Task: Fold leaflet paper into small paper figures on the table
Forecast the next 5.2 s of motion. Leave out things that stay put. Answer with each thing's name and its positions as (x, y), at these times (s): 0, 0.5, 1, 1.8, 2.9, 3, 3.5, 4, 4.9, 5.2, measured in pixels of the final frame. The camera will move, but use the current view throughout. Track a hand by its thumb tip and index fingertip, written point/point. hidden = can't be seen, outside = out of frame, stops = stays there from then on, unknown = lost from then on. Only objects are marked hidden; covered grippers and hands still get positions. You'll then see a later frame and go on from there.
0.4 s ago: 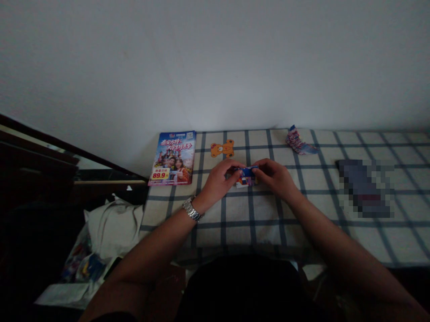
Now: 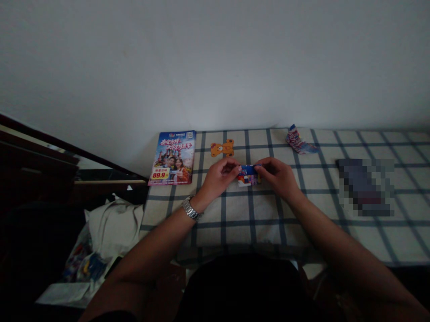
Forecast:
small square of folded leaflet paper: (248, 175) (248, 174) (247, 174) (249, 177) (250, 186) (248, 182) stops
left hand: (243, 169)/(239, 167) (241, 167)/(239, 168) (240, 167)/(239, 168) (244, 170)/(241, 170) (246, 176)/(245, 177) (244, 173)/(242, 174) (245, 176)/(250, 168) (245, 175)/(246, 169) (242, 172)/(240, 170) (246, 173)/(245, 173)
right hand: (255, 168)/(256, 167) (256, 167)/(257, 167) (256, 167)/(258, 169) (257, 166)/(259, 169) (252, 175)/(249, 170) stops

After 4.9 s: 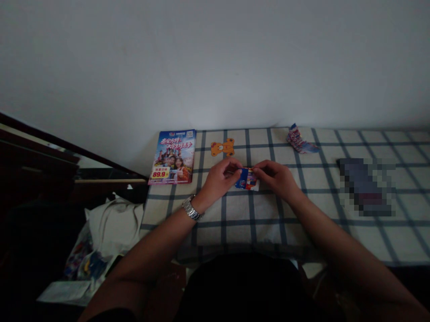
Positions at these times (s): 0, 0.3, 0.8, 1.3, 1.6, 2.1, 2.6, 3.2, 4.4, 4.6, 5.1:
small square of folded leaflet paper: (247, 179) (247, 181) (248, 179) (248, 179) (248, 180) (248, 184) (245, 180) (243, 177) (246, 167) stops
left hand: (243, 172)/(241, 169) (247, 173)/(246, 173) (245, 170)/(242, 172) (243, 169)/(241, 171) (242, 169)/(240, 171) (245, 174)/(244, 177) (243, 169)/(241, 172) (240, 166)/(239, 168) (248, 176)/(241, 161) (247, 175)/(241, 162) (244, 171)/(240, 159)
right hand: (253, 171)/(253, 172) (252, 173)/(253, 174) (255, 168)/(255, 173) (254, 169)/(251, 171) (253, 170)/(253, 176) (252, 173)/(251, 179) (251, 173)/(252, 181) (249, 177)/(249, 181) (253, 171)/(254, 175) stops

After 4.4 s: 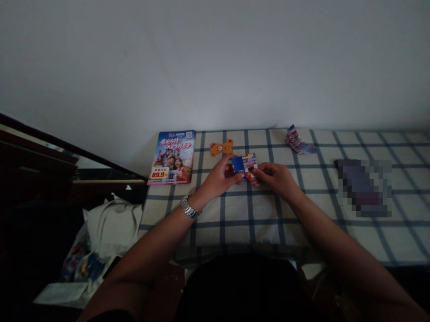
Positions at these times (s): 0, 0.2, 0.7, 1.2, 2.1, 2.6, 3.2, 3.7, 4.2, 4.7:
left hand: (247, 176)/(240, 162) (246, 176)/(240, 163) (243, 171)/(239, 159) (237, 163)/(233, 167) (238, 168)/(237, 165) (235, 173)/(240, 172) (238, 175)/(243, 170) (238, 179)/(245, 175) (242, 183)/(247, 178) (241, 184)/(248, 178)
right hand: (252, 171)/(253, 176) (250, 173)/(251, 176) (249, 176)/(251, 176) (248, 178)/(249, 177) (251, 173)/(251, 161) (252, 174)/(248, 161) (250, 177)/(245, 167) (251, 177)/(244, 172) (252, 178)/(245, 175) (250, 181)/(246, 176)

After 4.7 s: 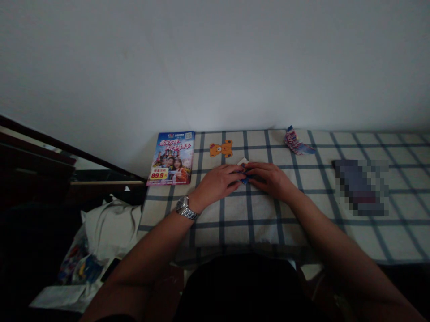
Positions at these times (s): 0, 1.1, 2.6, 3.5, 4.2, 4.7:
left hand: (241, 184)/(247, 179) (245, 183)/(245, 176) (239, 171)/(240, 169) stops
right hand: (249, 181)/(245, 177) (252, 177)/(248, 177) (249, 167)/(248, 167) (244, 170)/(243, 162) (246, 169)/(250, 164) (247, 167)/(248, 168)

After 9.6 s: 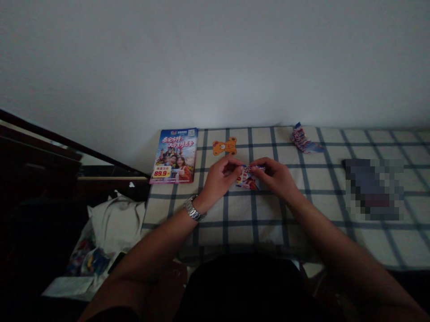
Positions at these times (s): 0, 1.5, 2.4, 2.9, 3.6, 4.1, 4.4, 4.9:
right hand: (251, 169)/(251, 168) (260, 162)/(254, 164) (263, 160)/(259, 164) (252, 169)/(252, 171) (251, 169)/(253, 171) (249, 173)/(252, 177) (249, 172)/(251, 175) (253, 165)/(254, 172)

